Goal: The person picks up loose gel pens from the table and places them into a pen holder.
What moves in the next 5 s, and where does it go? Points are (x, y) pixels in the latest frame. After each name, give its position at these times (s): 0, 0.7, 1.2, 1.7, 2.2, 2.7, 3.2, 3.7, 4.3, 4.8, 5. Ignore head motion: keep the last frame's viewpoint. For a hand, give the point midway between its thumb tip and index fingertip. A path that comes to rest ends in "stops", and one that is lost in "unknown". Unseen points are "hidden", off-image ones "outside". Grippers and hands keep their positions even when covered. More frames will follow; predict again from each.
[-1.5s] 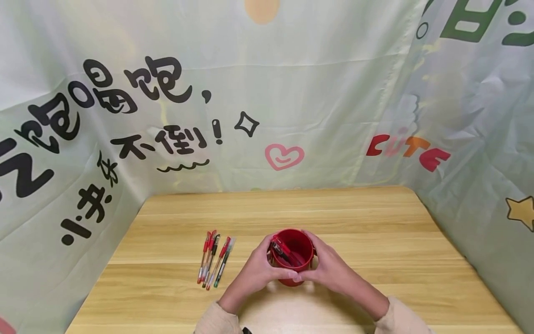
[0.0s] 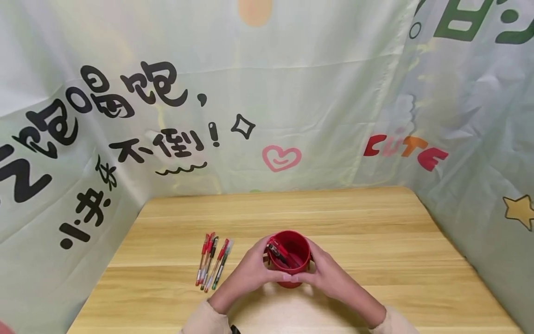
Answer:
red-capped gel pen: (202, 260) (202, 260) (202, 260) (201, 259) (197, 255) (194, 256) (198, 251) (202, 243) (214, 231) (231, 228) (238, 228)
left hand: (292, 255) (236, 245) (206, 234) (206, 241) (204, 245) (203, 244) (207, 239) (213, 230) (223, 220) (240, 218) (245, 219)

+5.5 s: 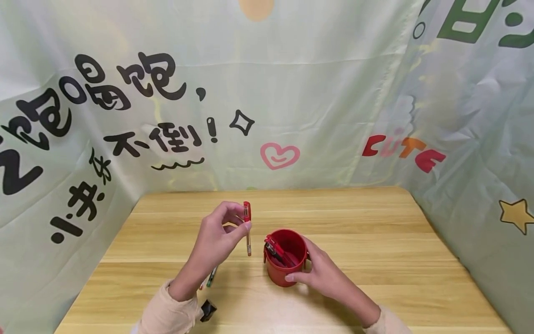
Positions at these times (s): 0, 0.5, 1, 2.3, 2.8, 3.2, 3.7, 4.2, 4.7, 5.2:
red-capped gel pen: (248, 228) (258, 233) (267, 238) (281, 246) stops
left hand: (252, 220) (259, 227) (264, 230) (278, 249) (275, 249) (266, 246) (248, 240) (236, 238) (217, 236) (206, 241)

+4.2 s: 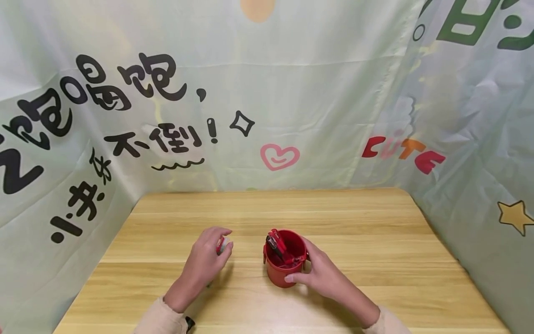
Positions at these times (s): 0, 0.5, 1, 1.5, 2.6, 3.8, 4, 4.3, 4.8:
red-capped gel pen: (203, 254) (203, 254) (203, 254) (203, 253) (202, 254) (214, 244) (219, 244) (228, 245) (242, 243)
left hand: (235, 239) (216, 237) (205, 241) (206, 245) (205, 249) (215, 230) (220, 229) (225, 227) (235, 224)

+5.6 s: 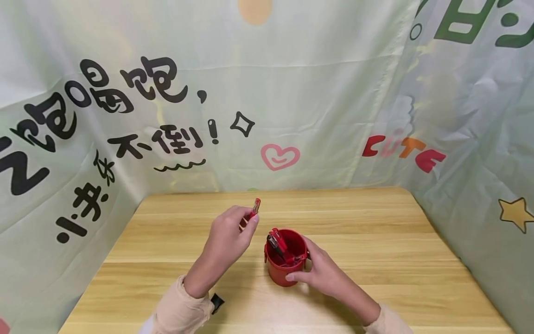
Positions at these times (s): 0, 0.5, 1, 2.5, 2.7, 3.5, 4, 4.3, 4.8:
red-capped gel pen: (247, 224) (258, 222) (270, 225) (283, 251) (286, 253) (293, 257) stops
left hand: (261, 218) (273, 216) (285, 218) (294, 250) (296, 254) (301, 261) (303, 263) (304, 264) (303, 258)

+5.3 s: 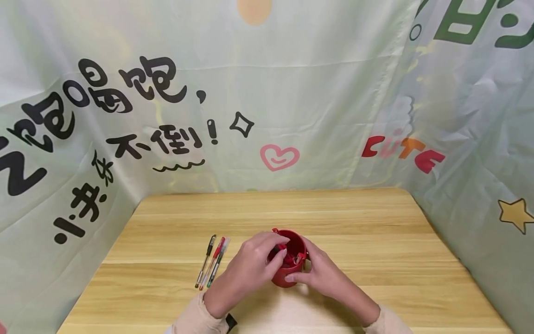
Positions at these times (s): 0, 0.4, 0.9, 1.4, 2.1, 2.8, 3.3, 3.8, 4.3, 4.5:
left hand: (292, 248) (278, 239) (255, 232) (238, 232) (218, 236) (216, 244) (216, 247) stops

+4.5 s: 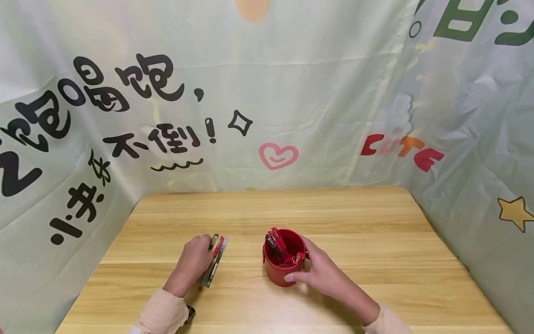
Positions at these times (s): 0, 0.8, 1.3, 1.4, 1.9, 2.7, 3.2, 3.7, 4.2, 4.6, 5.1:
black-capped gel pen: (206, 256) (209, 246) (219, 238) (222, 236) (234, 231) (257, 227) (270, 231) (280, 236) (286, 246) (286, 249) (289, 251)
left hand: (214, 250) (219, 237) (229, 230) (233, 229) (246, 224) (267, 221) (279, 226) (289, 232) (295, 243) (293, 250) (296, 251)

